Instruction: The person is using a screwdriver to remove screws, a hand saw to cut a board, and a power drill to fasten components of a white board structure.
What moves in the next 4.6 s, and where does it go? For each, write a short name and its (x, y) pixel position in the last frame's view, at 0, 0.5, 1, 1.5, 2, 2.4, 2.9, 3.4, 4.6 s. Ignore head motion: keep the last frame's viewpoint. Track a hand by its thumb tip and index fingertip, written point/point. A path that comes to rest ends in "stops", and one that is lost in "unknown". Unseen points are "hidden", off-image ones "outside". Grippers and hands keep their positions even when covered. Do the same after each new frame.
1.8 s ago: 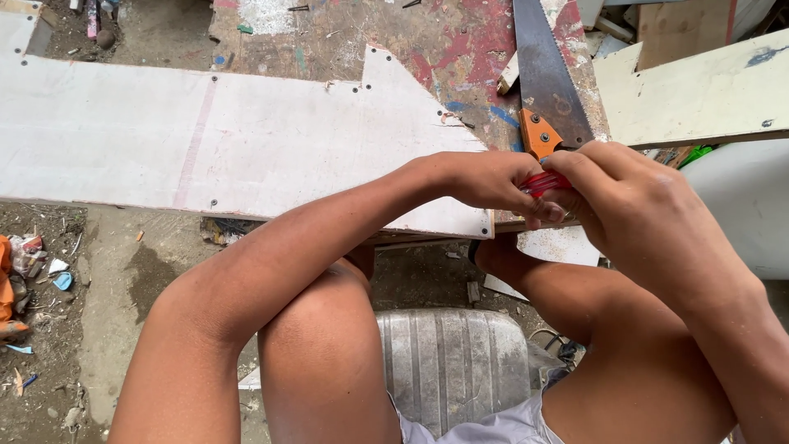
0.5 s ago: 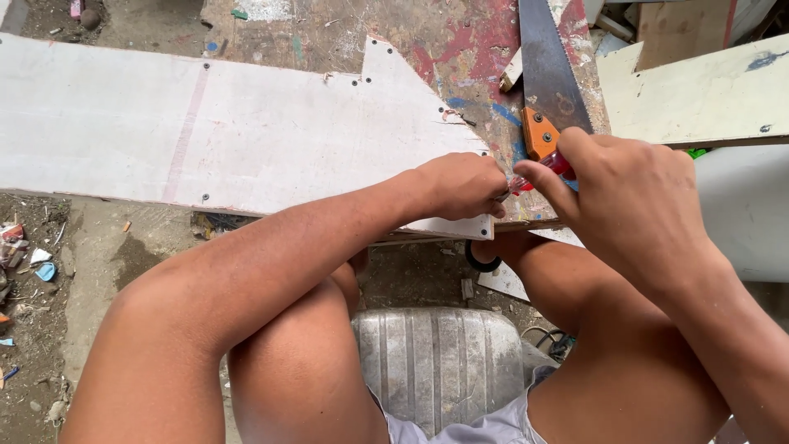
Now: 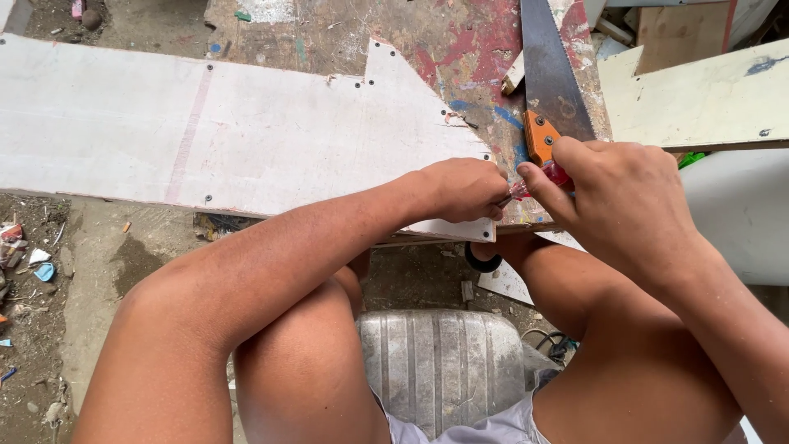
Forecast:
red-handled screwdriver: (540, 180) (539, 186) (537, 188) (546, 174) (543, 187) (545, 189) (533, 188) (526, 190) (529, 184)
left hand: (499, 215)/(487, 208) (489, 210)/(484, 212) (487, 205)/(486, 202) (485, 205)/(487, 199) (485, 206)/(487, 202) (479, 201)/(484, 203) (492, 207)/(483, 203) (488, 202)/(485, 205) (477, 201)/(481, 214)
right hand: (530, 169)/(586, 188) (528, 170)/(583, 186) (555, 181)/(561, 177) (554, 178)/(568, 153) (559, 160)/(609, 193) (573, 192)/(571, 170) (536, 164)/(590, 202) (531, 173)/(579, 193) (557, 191)/(550, 164)

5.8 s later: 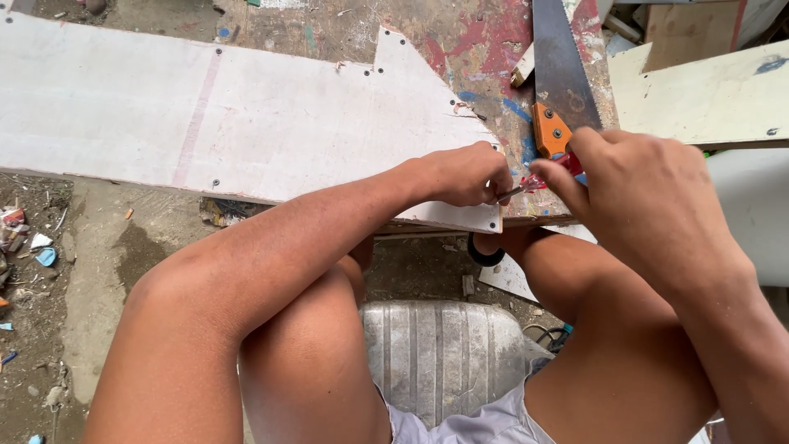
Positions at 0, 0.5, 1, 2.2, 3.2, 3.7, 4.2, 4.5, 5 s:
red-handled screwdriver: (538, 178) (538, 179) (546, 175) (541, 180) (519, 196) stops
left hand: (486, 193)/(495, 206) (483, 189)/(499, 208) (508, 206)/(489, 203) (521, 208)/(486, 204) (482, 198)/(502, 194) (475, 182)/(486, 189) (475, 183)/(485, 191) (476, 181)/(489, 191) (475, 209)/(469, 173)
right hand: (549, 170)/(591, 170) (550, 158)/(602, 172) (567, 170)/(585, 161) (560, 180)/(568, 160) (566, 182)/(568, 193) (538, 186)/(579, 200) (558, 180)/(559, 199) (527, 198)/(540, 204) (555, 182)/(559, 200)

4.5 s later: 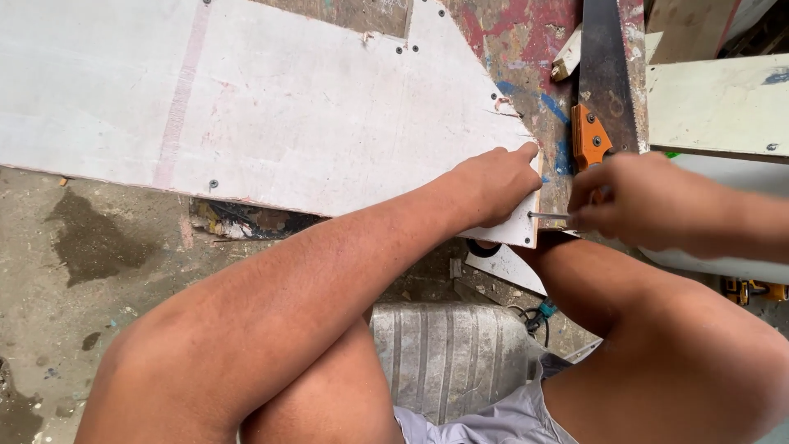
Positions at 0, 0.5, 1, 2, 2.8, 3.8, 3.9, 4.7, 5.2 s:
red-handled screwdriver: (565, 216) (561, 218) (571, 216) (578, 212) (556, 217) (582, 186) (586, 187) (579, 183) (573, 182)
left hand: (507, 188)/(517, 198) (503, 218)/(498, 177) (505, 219)/(497, 173) (505, 222)/(476, 179) (496, 212)/(476, 182) stops
right hand: (577, 223)/(591, 231) (610, 209)/(609, 227) (586, 216)/(587, 222) (585, 202)/(585, 222) (575, 223)/(569, 234) (614, 198)/(631, 206) (618, 198)/(633, 206) (590, 187)/(592, 192) (621, 179)/(605, 187)

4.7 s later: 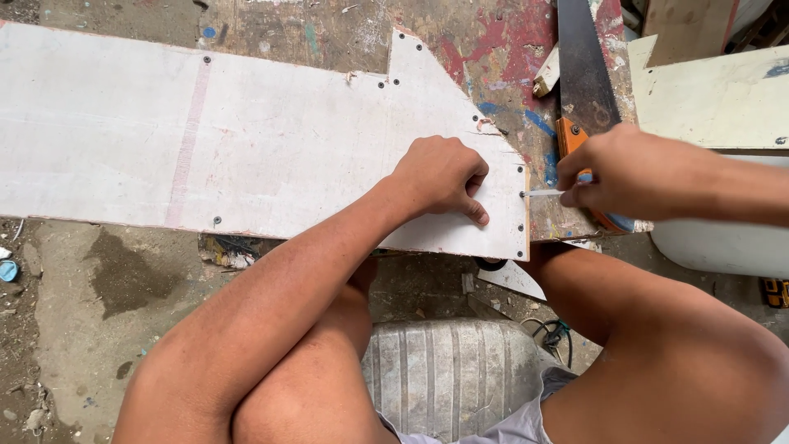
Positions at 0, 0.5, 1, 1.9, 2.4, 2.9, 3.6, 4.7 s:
red-handled screwdriver: (557, 192) (553, 192) (562, 189) (553, 191) (544, 193) (562, 194) (550, 200) (545, 106)
left hand: (484, 225)/(460, 194) (482, 228)/(460, 194) (482, 226)/(459, 194) (483, 222)/(456, 198) (479, 221)/(454, 197) (478, 217)/(457, 197) (482, 222)/(457, 198) (459, 243)/(461, 201)
right hand: (567, 195)/(572, 200) (598, 185)/(583, 194) (564, 184)/(548, 186) (552, 177)/(554, 192) (588, 185)/(592, 207) (562, 198)/(565, 198) (585, 203)/(579, 216) (555, 118)/(558, 118)

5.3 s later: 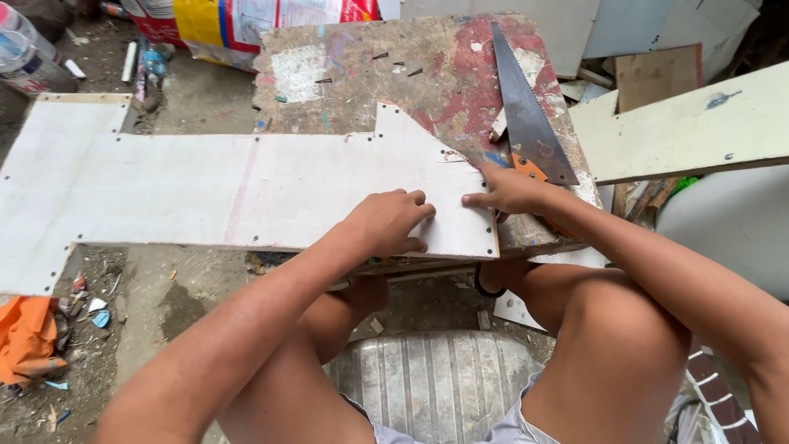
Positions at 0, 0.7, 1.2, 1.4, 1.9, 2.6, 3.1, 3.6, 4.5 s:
white wooden board shaped like the number 1: (247, 191) (238, 187) (235, 186) (231, 154) (269, 143) (294, 136) (296, 145) (315, 136) (315, 122)
left hand: (422, 243)/(426, 217) (170, 204)/(119, 220) (130, 205)/(147, 223) (27, 172)/(59, 154) outside (38, 93)/(48, 101) (131, 130)/(133, 132) (333, 224)/(314, 188) (284, 171)/(291, 150)
right hand: (460, 196)/(475, 176) (470, 199)/(478, 188) (466, 196)/(472, 168) (494, 138)/(489, 151) (558, 133)/(533, 161) (568, 115)/(549, 111) (549, 125)/(556, 96) (542, 121)/(559, 118) (585, 109)/(566, 119)

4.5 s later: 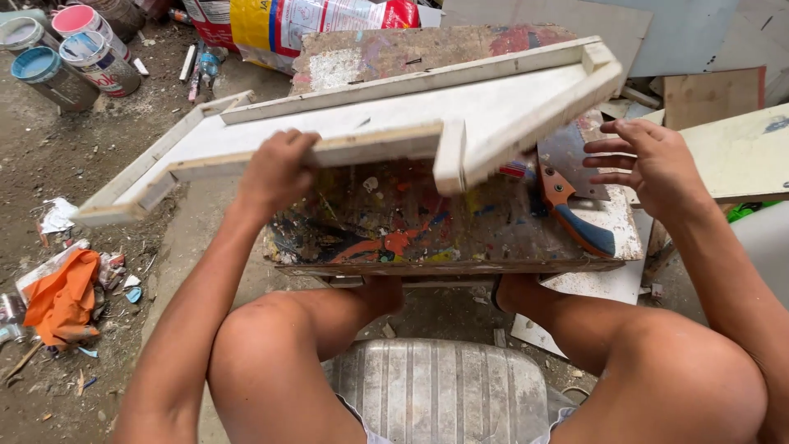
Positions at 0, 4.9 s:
white wooden board shaped like the number 1: (345, 123) (270, 291)
left hand: (308, 165)/(316, 145) (290, 320)/(273, 325)
right hand: (617, 119)/(597, 130) (663, 204)/(666, 214)

